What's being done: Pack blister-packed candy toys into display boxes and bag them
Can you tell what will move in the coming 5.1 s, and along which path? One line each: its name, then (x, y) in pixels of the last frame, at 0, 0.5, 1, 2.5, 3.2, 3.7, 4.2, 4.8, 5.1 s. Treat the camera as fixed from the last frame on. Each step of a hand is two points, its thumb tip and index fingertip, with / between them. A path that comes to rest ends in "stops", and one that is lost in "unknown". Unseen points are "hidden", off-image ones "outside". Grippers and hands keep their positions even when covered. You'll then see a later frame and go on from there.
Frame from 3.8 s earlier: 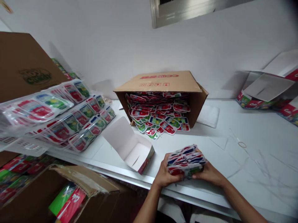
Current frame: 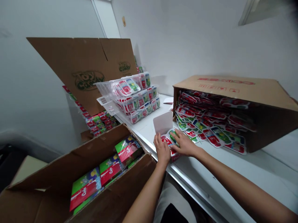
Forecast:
stack of candy blister packs: (169, 142) (170, 141) (185, 145) (192, 152) (195, 151) (197, 155) (196, 148) (219, 163) (215, 167)
red and green Cola/Sprite display box: (169, 142) (170, 141) (187, 152) (197, 156) (197, 155) (197, 160) (194, 159) (216, 170) (212, 169)
left hand: (164, 142)/(161, 134) (166, 142)/(154, 134) (178, 147)/(176, 141) (206, 170)/(203, 163) (204, 170)/(204, 155) (196, 177)/(201, 171) (181, 150)/(177, 144) (213, 156)/(216, 155) (224, 171)/(223, 167)
right hand: (173, 145)/(171, 133) (176, 152)/(171, 136) (184, 159)/(177, 144) (196, 142)/(191, 142) (204, 142)/(197, 141) (206, 164)/(204, 163) (199, 171)/(187, 153) (235, 165)/(226, 159) (232, 165)/(223, 158)

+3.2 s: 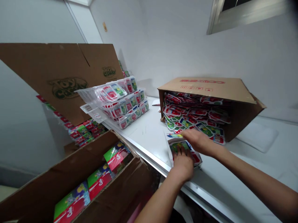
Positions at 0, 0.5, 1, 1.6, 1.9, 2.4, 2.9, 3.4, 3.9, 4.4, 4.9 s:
stack of candy blister packs: (182, 149) (183, 152) (182, 146) (200, 156) (199, 161) (198, 160) (195, 162) (193, 159) (194, 159) (194, 158) (189, 157)
red and green Cola/Sprite display box: (183, 152) (183, 156) (180, 156) (200, 163) (197, 163) (197, 163) (196, 164) (194, 163) stops
left hand: (191, 165)/(190, 151) (181, 172)/(184, 166) (168, 150)/(166, 144) (195, 150)/(198, 149) (207, 162)/(206, 159) (207, 141)/(205, 148) (204, 148)/(205, 145) (178, 139)/(175, 137) unknown
right hand: (187, 139)/(182, 139) (191, 159)/(189, 158) (186, 166)/(175, 152) (215, 155)/(208, 152) (213, 156)/(206, 151) (212, 155)/(207, 151) (206, 162)/(206, 154) (206, 163)/(202, 160) (207, 166)/(194, 157) (207, 164)/(195, 159) (192, 165)/(182, 157)

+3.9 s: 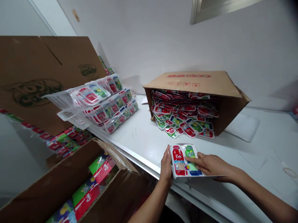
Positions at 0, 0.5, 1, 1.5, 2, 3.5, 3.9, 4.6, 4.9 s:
right hand: (199, 166)/(185, 158) (199, 165)/(186, 161) (184, 169)/(174, 160) (185, 170)/(176, 157) (203, 149)/(201, 146) (191, 159)/(188, 145) (179, 147)/(176, 143) (181, 146)/(178, 144) (181, 146)/(179, 145)

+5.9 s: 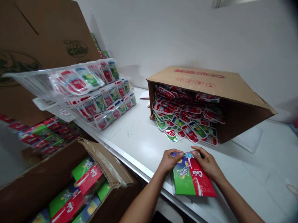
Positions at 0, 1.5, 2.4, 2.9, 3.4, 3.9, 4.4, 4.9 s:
red and green Cola/Sprite display box: (192, 175) (211, 180) (216, 177) (215, 177) (217, 182) stops
clear plastic bag: hidden hidden (249, 128) outside (290, 156) (265, 185) (247, 159) (233, 135)
left hand: (185, 153)/(184, 155) (213, 158)/(214, 155) (237, 170)/(230, 173) (237, 171)/(228, 163) (282, 177)/(252, 160) (239, 170)/(228, 177) (230, 165)/(222, 156) (212, 128)/(204, 116)
right hand: (194, 151)/(191, 148) (237, 189)/(227, 176) (247, 131)/(248, 132) outside outside outside (289, 169)/(281, 164) (267, 147)/(254, 140)

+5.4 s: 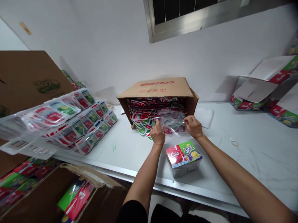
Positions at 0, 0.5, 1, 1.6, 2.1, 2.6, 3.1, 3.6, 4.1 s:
clear plastic bag: (171, 123) (176, 134) (184, 148) (180, 146) (178, 145) (184, 153) (182, 152) (184, 155) (184, 156)
left hand: (163, 127)/(157, 122) (165, 143)/(164, 136) (171, 168)/(161, 152) (176, 174)/(170, 160) (174, 171)/(169, 159) (176, 175)/(170, 164) (181, 171)/(167, 153) (182, 173)/(166, 150) (182, 174)/(170, 150)
right hand: (185, 123)/(184, 123) (193, 140)/(193, 139) (204, 156)/(205, 150) (205, 161)/(202, 157) (195, 143)/(191, 139) (207, 159)/(203, 156) (202, 160)/(204, 135) (195, 166)/(188, 147) (197, 170)/(187, 144)

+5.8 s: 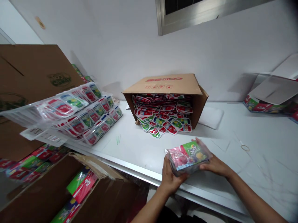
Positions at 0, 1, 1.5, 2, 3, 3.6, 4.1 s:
red and green Cola/Sprite display box: (188, 157) (184, 158) (184, 158) (187, 155) (177, 147) stops
clear plastic bag: (187, 157) (184, 158) (184, 158) (187, 156) (179, 158) (179, 159) (179, 161)
right hand: (199, 167)/(193, 142) (193, 154)/(189, 153) (191, 155)/(186, 147) (199, 167)/(195, 140) (189, 157)/(192, 160) (198, 172)/(201, 169) (167, 187)/(166, 188)

